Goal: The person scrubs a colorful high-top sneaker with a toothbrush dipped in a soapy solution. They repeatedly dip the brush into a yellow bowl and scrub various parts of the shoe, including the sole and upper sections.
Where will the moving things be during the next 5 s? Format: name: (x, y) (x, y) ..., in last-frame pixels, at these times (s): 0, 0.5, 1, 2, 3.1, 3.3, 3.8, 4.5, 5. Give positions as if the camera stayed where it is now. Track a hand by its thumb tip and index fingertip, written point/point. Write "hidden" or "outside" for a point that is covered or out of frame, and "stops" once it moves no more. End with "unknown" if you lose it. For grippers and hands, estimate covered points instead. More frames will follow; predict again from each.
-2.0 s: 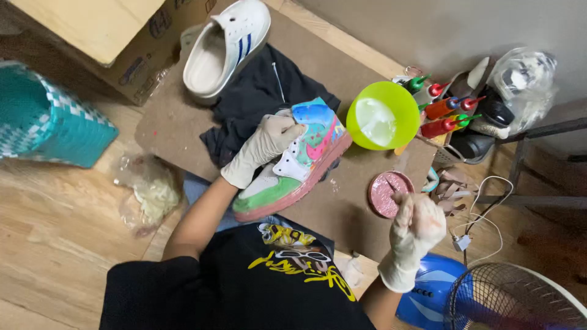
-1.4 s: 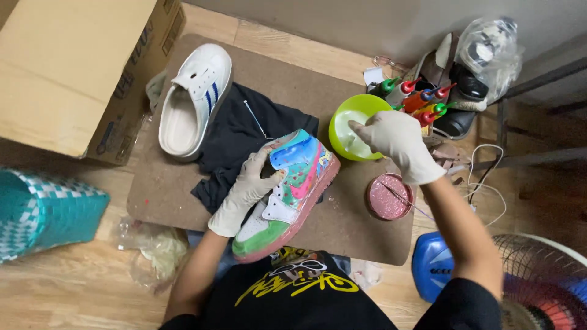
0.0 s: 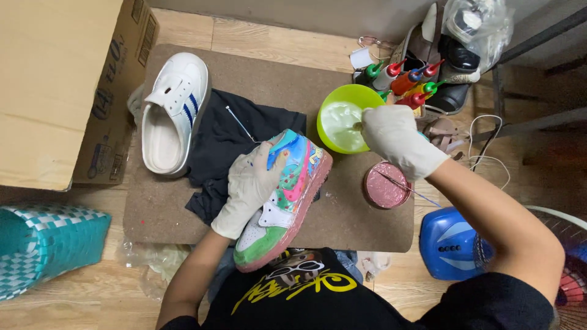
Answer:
colorful high-top sneaker: (285, 197) (285, 196) (287, 195) (282, 195) (261, 190) (251, 184) (260, 172) (255, 174) (254, 173)
white toothbrush: (353, 128) (368, 139) (375, 151) (333, 185) (298, 183) (287, 171) (286, 171) (286, 163) (302, 145)
left hand: (286, 155)/(273, 147) (271, 147)/(268, 150) (275, 153)/(269, 151) (265, 147)/(262, 154) (219, 145)/(245, 143) (201, 144)/(235, 134) (230, 121)/(234, 123) (215, 133)/(224, 137) (223, 135)/(226, 144)
right hand: (366, 125)/(373, 127) (386, 145)/(391, 146) (386, 167)/(392, 168) (340, 198)/(345, 204) (319, 183)/(320, 189) (301, 183)/(304, 185) (298, 176)/(309, 173) (300, 156)/(318, 166) (318, 152)/(328, 155)

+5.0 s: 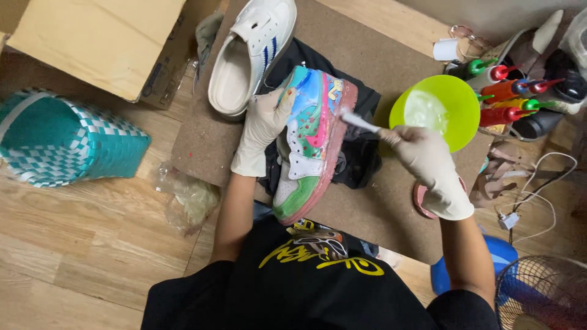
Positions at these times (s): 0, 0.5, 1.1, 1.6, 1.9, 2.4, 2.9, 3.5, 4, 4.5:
colorful high-top sneaker: (312, 142) (316, 142) (311, 144) (313, 150) (322, 172) (327, 178) (324, 180) (311, 154) (302, 158) (307, 168)
white toothbrush: (365, 125) (367, 126) (389, 147) (404, 177) (428, 187) (400, 174) (420, 175) (377, 167) (343, 163) (348, 172)
black cloth: (353, 138) (353, 138) (353, 129) (354, 164) (353, 182) stops
left hand: (293, 92)/(290, 103) (294, 93)/(293, 102) (286, 91)/(284, 104) (291, 95)/(287, 107) (309, 116)/(306, 126) (324, 115)/(320, 104) (335, 120)/(346, 101) (313, 91)/(317, 94) (304, 97)/(311, 102) (319, 111)/(330, 118)
right hand: (382, 138)/(389, 143) (377, 149)/(390, 153) (366, 168)/(388, 159) (377, 204)/(393, 211) (400, 210)/(416, 214) (416, 196)/(416, 203) (435, 198)/(427, 206) (398, 173)/(401, 179) (362, 163)/(372, 172) (360, 183)/(364, 185)

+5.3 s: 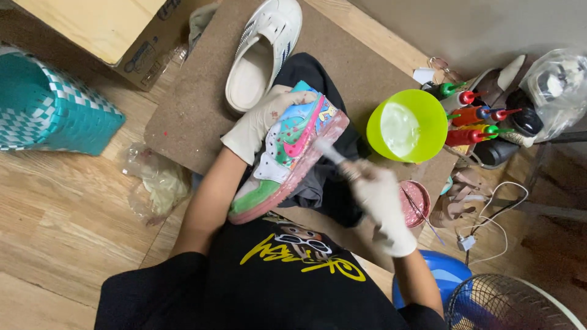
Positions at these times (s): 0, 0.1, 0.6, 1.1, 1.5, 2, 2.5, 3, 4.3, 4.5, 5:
colorful high-top sneaker: (292, 151) (291, 152) (290, 158) (290, 155) (289, 159) (287, 156) (292, 158) (296, 157) (291, 158) (289, 157) (289, 163)
white toothbrush: (334, 155) (325, 169) (322, 173) (315, 170) (318, 169) (326, 160) (351, 139) (325, 172) (321, 169) (346, 139) (349, 150)
right hand: (346, 165)/(348, 170) (332, 178)/(338, 177) (337, 183)/(343, 189) (330, 180)/(337, 181) (328, 177)/(333, 196) (337, 167)/(343, 186) (357, 152)/(361, 173) (333, 179)/(343, 185) (343, 172)/(347, 169) (357, 150)/(366, 166) (354, 163)/(362, 173)

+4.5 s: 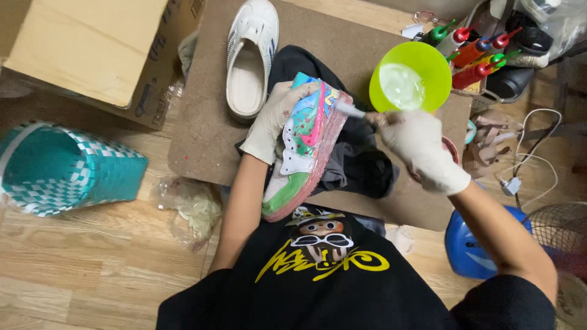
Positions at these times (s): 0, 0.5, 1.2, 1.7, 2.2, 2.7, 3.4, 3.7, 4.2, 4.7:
white toothbrush: (354, 112) (360, 121) (343, 139) (350, 136) (361, 113) (355, 112) (349, 147) (357, 123) (348, 137) (348, 134)
right hand: (368, 119)/(382, 132) (369, 131)/(380, 140) (358, 146)/(364, 155) (362, 138)/(371, 142) (368, 128)/(375, 138) (354, 131)/(364, 137) (356, 161)/(363, 163) (357, 147)/(371, 147) (353, 159)/(360, 153) (352, 152)/(361, 145)

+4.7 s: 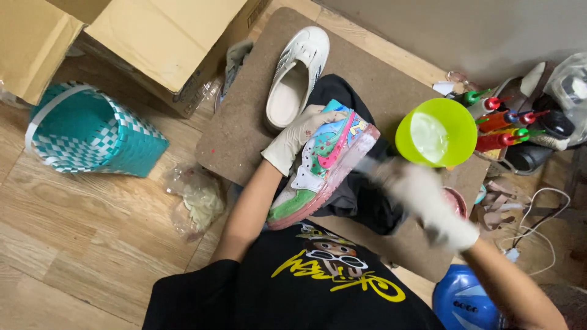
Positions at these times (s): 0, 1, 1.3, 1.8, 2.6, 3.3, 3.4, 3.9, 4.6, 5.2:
white toothbrush: (369, 166) (367, 172) (372, 155) (394, 125) (386, 126) (378, 136) (378, 137) (369, 151) (349, 179) (392, 173)
right hand: (369, 184)/(378, 180) (370, 190)/(378, 184) (380, 165)/(390, 163) (406, 134)/(406, 148) (396, 134)/(404, 146) (387, 146)/(396, 155) (388, 146)/(396, 155) (378, 161)/(389, 170) (362, 187)/(363, 192) (398, 185)/(392, 190)

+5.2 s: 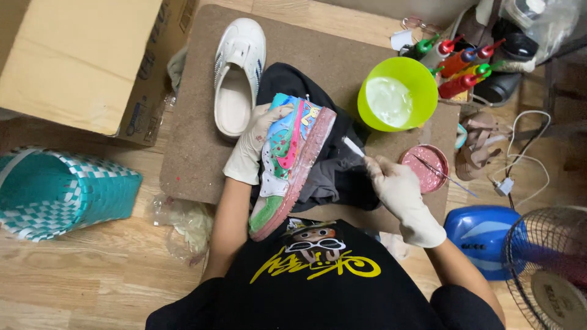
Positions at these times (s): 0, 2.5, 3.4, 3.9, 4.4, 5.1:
colorful high-top sneaker: (290, 163) hidden (303, 206) (304, 209) stops
white toothbrush: (358, 151) (382, 197) (363, 202) (357, 197) (342, 219) (349, 211)
right hand: (365, 162)/(362, 167) (388, 209)/(388, 213) (373, 215)/(371, 222) (370, 209)/(376, 213) (352, 230)/(356, 236) (365, 222)/(368, 218)

